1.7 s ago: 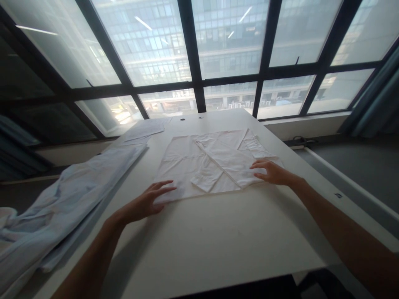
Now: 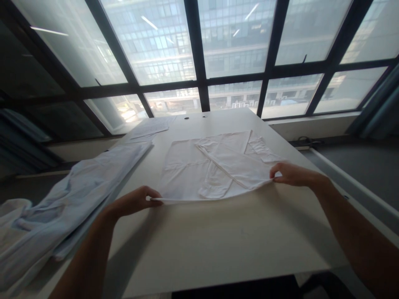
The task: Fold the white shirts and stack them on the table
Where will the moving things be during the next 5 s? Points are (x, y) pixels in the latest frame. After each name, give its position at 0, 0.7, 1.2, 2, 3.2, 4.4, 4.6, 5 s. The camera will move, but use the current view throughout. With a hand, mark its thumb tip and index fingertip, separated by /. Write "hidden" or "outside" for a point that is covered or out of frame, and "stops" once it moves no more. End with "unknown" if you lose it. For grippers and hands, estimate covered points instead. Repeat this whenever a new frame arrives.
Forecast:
white shirt: (218, 168) (216, 163) (217, 161) stops
left hand: (163, 202)/(160, 201) (162, 172)/(159, 178) (169, 174)/(166, 172) (164, 172)/(163, 175) (225, 172)/(224, 162) unknown
right hand: (274, 180)/(272, 181) (259, 149)/(257, 150) (254, 155)/(255, 155) (231, 168)/(230, 161) (237, 167)/(234, 159) (253, 151)/(252, 144) (235, 164)/(232, 155) (236, 165)/(234, 155)

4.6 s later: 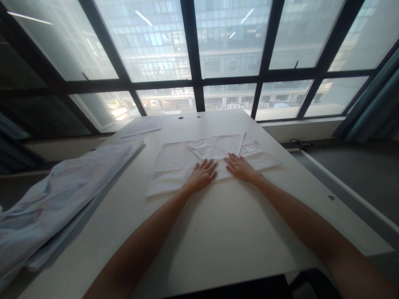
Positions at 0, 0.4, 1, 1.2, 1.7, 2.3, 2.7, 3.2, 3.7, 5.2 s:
white shirt: (212, 160) (212, 161) (214, 164) (218, 171) (218, 183) (214, 183) (216, 186) (215, 181) (215, 180) (217, 186)
left hand: (216, 173)/(217, 163) (197, 172)/(196, 161) (162, 181)/(162, 172) (161, 193)/(162, 182) (155, 204)/(151, 192) (171, 154)/(171, 150) (176, 153)/(174, 153) (173, 146)/(174, 146) (164, 155)/(165, 156) (163, 194)/(168, 191)
right hand: (228, 165)/(226, 157) (229, 166)/(228, 157) (242, 164)/(243, 156) (249, 174)/(248, 164) (257, 184)/(255, 174) (254, 149)/(251, 146) (246, 149)/(243, 146) (246, 142)/(246, 142) (256, 145)/(255, 146) unknown

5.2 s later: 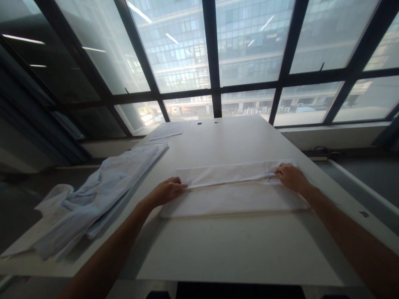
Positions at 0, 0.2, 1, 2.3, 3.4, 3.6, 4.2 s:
white shirt: (232, 189) (231, 188) (235, 188) (230, 193) (239, 188) (226, 187) (215, 187)
left hand: (183, 190)/(188, 189) (176, 174)/(175, 174) (192, 168)/(194, 162) unknown

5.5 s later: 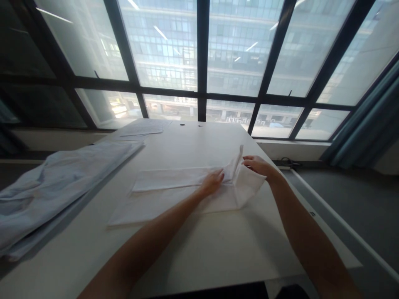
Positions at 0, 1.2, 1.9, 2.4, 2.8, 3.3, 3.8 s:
white shirt: (190, 189) (179, 192) stops
left hand: (223, 174)/(225, 170) (209, 166)/(208, 162) (215, 176)/(217, 169) (210, 174)/(210, 167) (214, 175)/(212, 168) (209, 173)/(206, 166) (208, 174)/(205, 166)
right hand: (242, 165)/(238, 163) (212, 206)/(206, 192) (226, 170)/(225, 165) (226, 208)/(211, 201) (220, 188)/(215, 180) (226, 170)/(227, 165) (209, 190)/(212, 178)

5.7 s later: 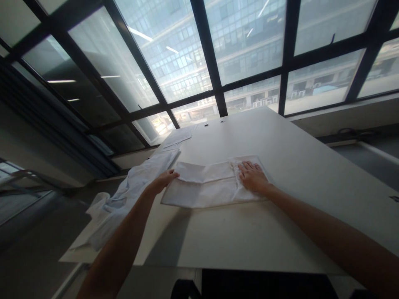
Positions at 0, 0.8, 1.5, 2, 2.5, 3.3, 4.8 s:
white shirt: (215, 183) (234, 180) (234, 181) (233, 181) (233, 181) (231, 181) (235, 181)
left hand: (182, 177)/(180, 177) (230, 166)/(229, 170) (211, 160)/(212, 158) (217, 191)/(216, 171) (202, 207)/(213, 190) (221, 169)/(222, 162) (229, 171)/(231, 163)
right hand: (241, 173)/(239, 165) (240, 173)/(239, 165) (240, 174)/(237, 167) (240, 174)/(236, 167) (241, 174)/(237, 167) (230, 189)/(222, 185) (228, 219)/(216, 205)

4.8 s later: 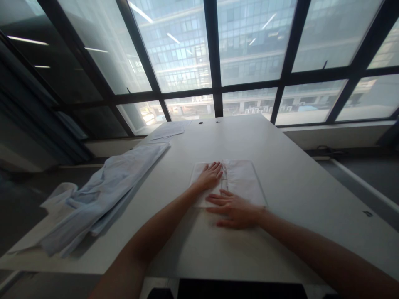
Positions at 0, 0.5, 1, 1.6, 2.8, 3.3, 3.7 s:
white shirt: (228, 184) (228, 185) (225, 183) (221, 182) (203, 183) (210, 187) (229, 182)
left hand: (221, 173)/(223, 166) (223, 173)/(225, 166) (222, 172)/(223, 164) (223, 172)/(225, 164) (197, 173)/(201, 163) (194, 172)/(194, 172) (218, 172)/(223, 163)
right hand: (218, 224)/(206, 208) (250, 168)/(247, 167) (248, 177)/(247, 175) (234, 167)/(231, 160) (198, 183)/(202, 172) (202, 198)/(197, 185) (229, 169)/(224, 162)

